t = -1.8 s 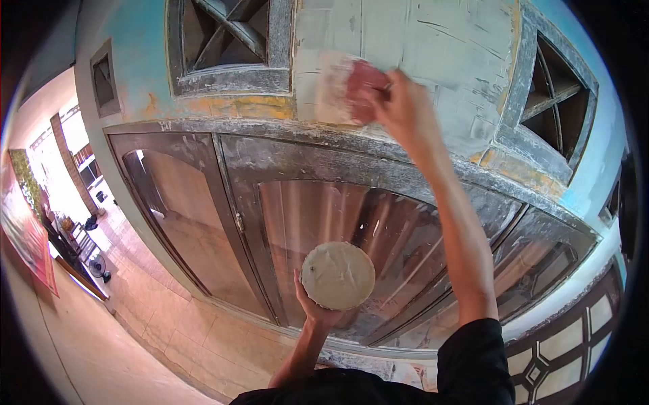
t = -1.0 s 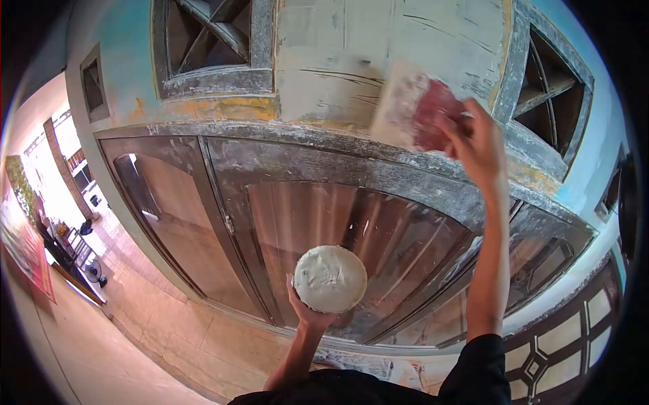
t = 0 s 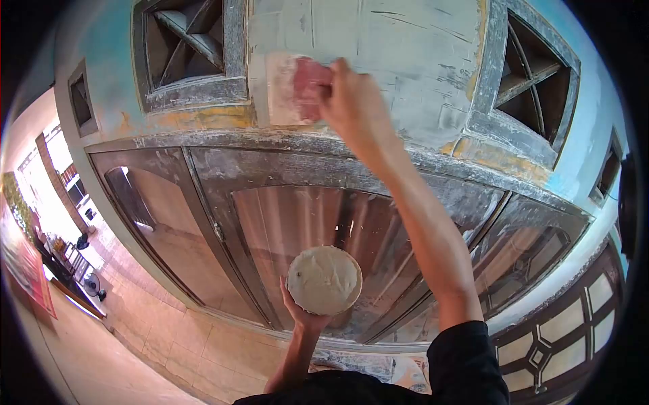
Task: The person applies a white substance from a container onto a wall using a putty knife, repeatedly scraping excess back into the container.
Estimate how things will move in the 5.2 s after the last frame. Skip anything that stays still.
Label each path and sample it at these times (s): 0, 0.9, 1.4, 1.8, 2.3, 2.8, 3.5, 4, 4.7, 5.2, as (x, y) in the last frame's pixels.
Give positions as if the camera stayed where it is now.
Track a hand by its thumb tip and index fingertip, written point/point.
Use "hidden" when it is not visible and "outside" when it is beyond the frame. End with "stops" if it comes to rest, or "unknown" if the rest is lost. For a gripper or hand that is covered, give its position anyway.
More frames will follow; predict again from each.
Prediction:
round tub of white putty: (324, 280) (325, 280) (327, 281) (326, 282) (331, 283) (336, 283) (341, 280) (347, 282) (352, 279) (353, 280)
red putty knife: (301, 90) (459, 128) (446, 117) (373, 98) (473, 130) (491, 137) (474, 89) (514, 145) (392, 265) (447, 222)
left hand: (280, 280)/(309, 264) (283, 277)/(310, 261) (285, 278)/(312, 263) (283, 281)/(313, 263) (288, 278)/(318, 263) (294, 278)/(323, 264) (299, 276)/(328, 261) (305, 276)/(336, 262) (317, 272)/(350, 259) (313, 273)/(343, 261)
right hand: (313, 89)/(337, 83) (476, 136)/(484, 136) (465, 121)/(476, 123) (402, 104)/(418, 99) (490, 139)/(495, 136) (506, 147)/(511, 145) (494, 96)/(500, 99) (526, 155)/(527, 143) (413, 287)/(415, 267) (457, 234)/(478, 210)

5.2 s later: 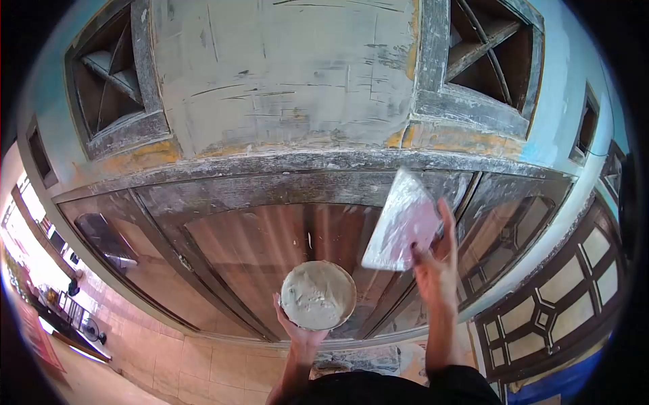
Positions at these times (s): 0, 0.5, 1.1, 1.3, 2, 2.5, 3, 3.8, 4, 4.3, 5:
red putty knife: (405, 225) (449, 62) (431, 59) (430, 61) (441, 75) (435, 75) (398, 72) (407, 72) (445, 86) (406, 79) (444, 80)
left hand: (275, 295)/(305, 277) (270, 298)/(299, 278) (271, 299)/(301, 280) (271, 298)/(301, 278) (269, 301)/(297, 282) (269, 300)/(299, 280) (269, 303)/(297, 282) stops
right hand: (417, 239)/(442, 204) (475, 73)/(472, 67) (450, 64)/(452, 67) (447, 64)/(452, 64) (460, 79)/(460, 80) (456, 80)/(457, 79) (422, 72)/(431, 69) (433, 75)/(442, 75) (462, 92)/(466, 89) (427, 82)/(438, 77) (465, 89)/(466, 85)

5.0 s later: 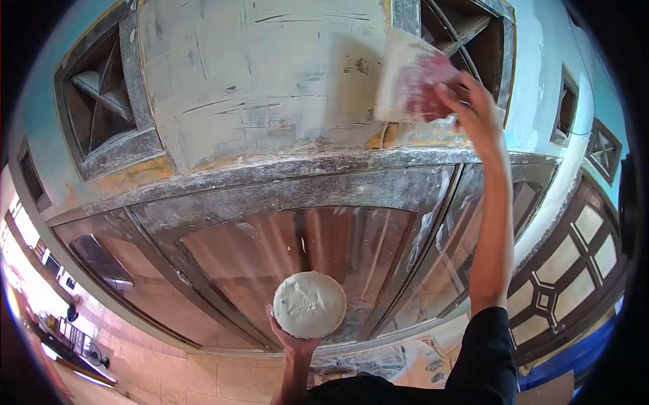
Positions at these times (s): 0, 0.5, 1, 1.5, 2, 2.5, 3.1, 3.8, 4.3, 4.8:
red putty knife: (417, 81) (426, 78) (427, 88) (411, 111) (379, 125) (388, 96) (429, 99) (370, 94) (424, 225) (358, 296)
left hand: (267, 308)/(293, 288) (264, 306)/(290, 287) (266, 304)/(292, 285) (273, 305)/(298, 287) (275, 304)/(301, 284) (276, 304)/(303, 284) (275, 306)/(301, 285) (278, 308)/(305, 288) stops
right hand: (437, 87)/(438, 83) (446, 85)/(445, 83) (445, 94)/(445, 89) (431, 117)/(434, 116) (405, 129)/(409, 128) (407, 100)/(418, 101) (445, 104)/(449, 107) (393, 94)/(399, 89) (446, 228)/(448, 224) (395, 298)/(382, 293)

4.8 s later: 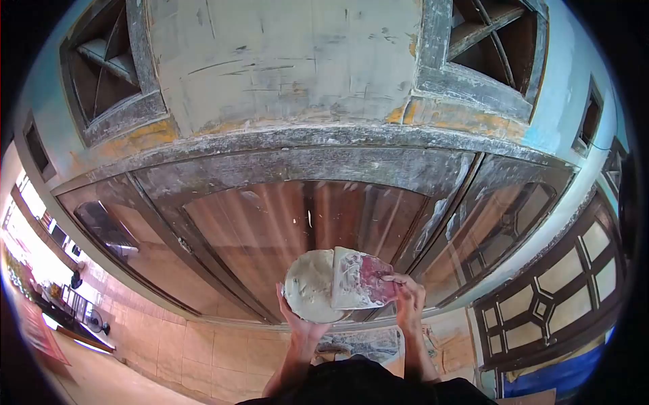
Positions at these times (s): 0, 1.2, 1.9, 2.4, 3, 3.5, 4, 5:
round tub of white putty: (318, 287) (318, 288) (315, 285) (313, 287) (312, 289) (316, 290) (301, 292) (296, 289)
red putty knife: (361, 279) (350, 277) (355, 264) (353, 274) (359, 285) (350, 299) (327, 293) (325, 291)
left hand: (279, 285)/(312, 266) (278, 288)/(306, 269) (275, 285)/(302, 267) (274, 285)/(301, 268) (273, 288)/(302, 270) (277, 289)/(307, 273) (263, 291)/(292, 273) (258, 292)/(286, 271)
right hand: (399, 285)/(387, 279) (363, 269)/(361, 259) (372, 271)/(375, 264) (367, 281)/(370, 280) (377, 288)/(374, 287) (368, 302)/(367, 291) (340, 304)/(345, 286) (343, 304)/(336, 301)

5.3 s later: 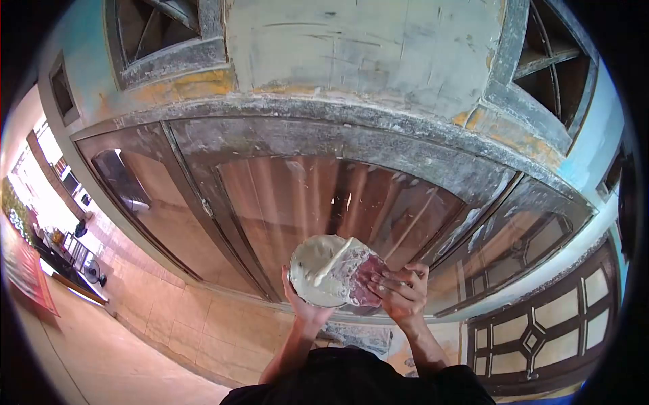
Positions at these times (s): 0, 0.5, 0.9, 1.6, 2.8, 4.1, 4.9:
round tub of white putty: (324, 270) (320, 272) (317, 273) (309, 276) (299, 272) (302, 272) (305, 277)
red putty knife: (355, 275) (348, 276) (353, 254) (345, 77) (354, 90) (357, 91) (348, 129)
right hand: (378, 286)/(375, 286) (376, 285)/(368, 283) (371, 262)/(370, 253) (373, 88)/(393, 90) (351, 115)/(343, 117) (362, 113)/(349, 114) (354, 148)/(345, 145)

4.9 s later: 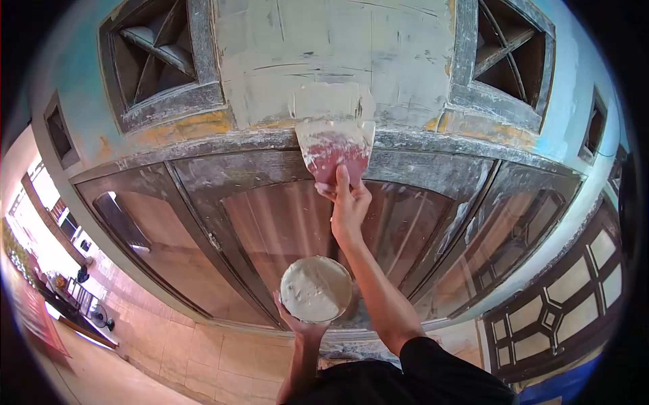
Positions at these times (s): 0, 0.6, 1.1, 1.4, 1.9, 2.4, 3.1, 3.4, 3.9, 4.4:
red putty knife: (336, 151) (332, 151) (335, 152) (334, 137) (329, 143) (357, 144) (378, 124) (389, 152) (405, 129) (413, 143)
right hand: (343, 167)/(335, 166) (339, 169)/(328, 167) (342, 169)/(332, 166) (339, 154)/(330, 152) (338, 161)/(328, 161) (362, 166)/(353, 168) (383, 142)/(373, 140) (394, 170)/(387, 168) (414, 148)/(404, 143) (422, 158)/(412, 156)

